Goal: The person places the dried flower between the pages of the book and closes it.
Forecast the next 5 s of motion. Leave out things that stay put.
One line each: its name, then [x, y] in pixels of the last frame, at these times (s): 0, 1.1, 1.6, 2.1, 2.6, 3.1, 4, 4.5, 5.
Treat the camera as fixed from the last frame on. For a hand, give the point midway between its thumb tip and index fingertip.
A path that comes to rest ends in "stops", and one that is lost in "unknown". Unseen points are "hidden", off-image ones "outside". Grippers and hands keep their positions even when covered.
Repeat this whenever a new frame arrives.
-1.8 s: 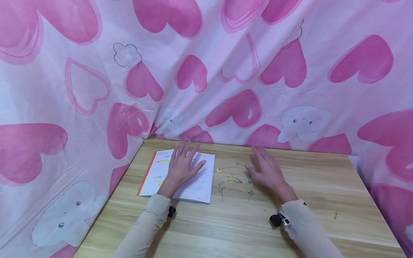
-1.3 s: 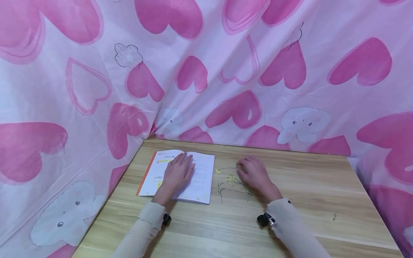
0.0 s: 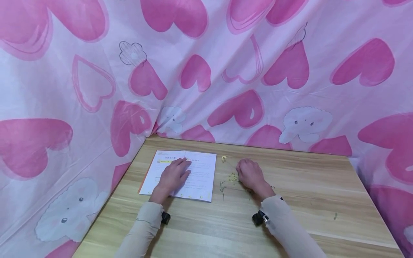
dried yellow flower on thin stem: [227, 162] [198, 166] stops
left hand: [191, 168] [193, 170] [193, 171] [193, 171] [195, 171] [212, 190] [214, 187] [213, 187] [212, 180]
right hand: [240, 170] [207, 177] [206, 174] [214, 164] stops

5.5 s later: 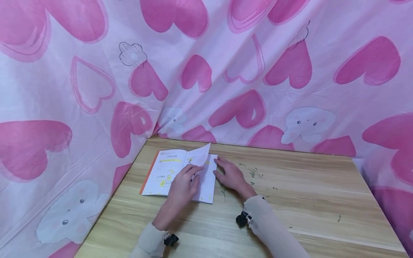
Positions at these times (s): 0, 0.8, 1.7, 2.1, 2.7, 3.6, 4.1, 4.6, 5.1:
left hand: [202, 173] [182, 165] [160, 171] [163, 174] [174, 174] [184, 172] stops

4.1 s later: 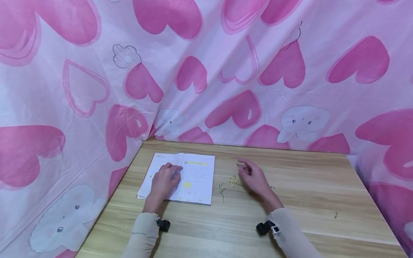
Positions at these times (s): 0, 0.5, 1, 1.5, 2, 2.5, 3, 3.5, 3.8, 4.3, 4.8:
long dried leafy sprig: [249, 172] [249, 172] [249, 172] [249, 172] [249, 176] [249, 171] [242, 171] [228, 171] [218, 171] [204, 170] [199, 169]
right hand: [240, 166] [253, 173] [263, 178] [261, 179] [263, 179] [264, 176] [255, 174] [240, 174] [230, 174] [217, 174] [211, 174]

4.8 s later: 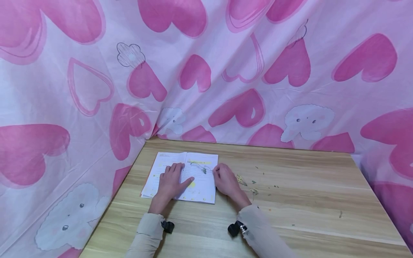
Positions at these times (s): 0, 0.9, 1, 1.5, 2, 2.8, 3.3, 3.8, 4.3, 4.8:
long dried leafy sprig: [202, 168] [201, 169] [201, 168] [201, 168] [201, 168] [201, 168] [201, 168] [201, 168] [199, 166] [190, 164]
left hand: [188, 172] [188, 172] [188, 172] [188, 172] [189, 174] [214, 191] [218, 189] [218, 185] [210, 181] [204, 176]
right hand: [214, 173] [213, 170] [215, 168] [216, 165] [216, 165] [215, 165] [215, 165] [217, 162] [216, 164] [215, 165]

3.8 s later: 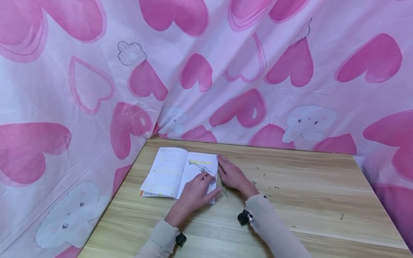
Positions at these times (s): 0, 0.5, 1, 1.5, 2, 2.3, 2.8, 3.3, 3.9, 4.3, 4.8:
long dried leafy sprig: [201, 168] [199, 166] [191, 164] hidden hidden hidden hidden hidden hidden hidden hidden
left hand: [218, 186] [211, 181] [204, 176] [187, 164] [168, 161] [158, 162] [151, 169] [155, 176] [158, 177] [170, 171] [179, 171]

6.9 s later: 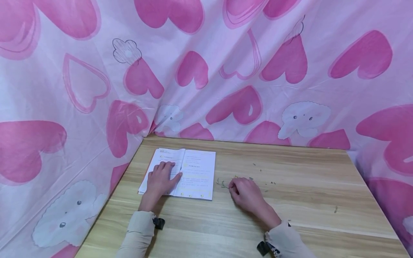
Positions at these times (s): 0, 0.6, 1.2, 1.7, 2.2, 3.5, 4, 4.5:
short dried green sprig: [223, 185] [221, 187] [221, 188] [222, 184] [221, 179] [207, 173] [201, 170] [196, 167]
right hand: [230, 191] [229, 191] [225, 191] [228, 188] [224, 182] [211, 178] [205, 179] [202, 176]

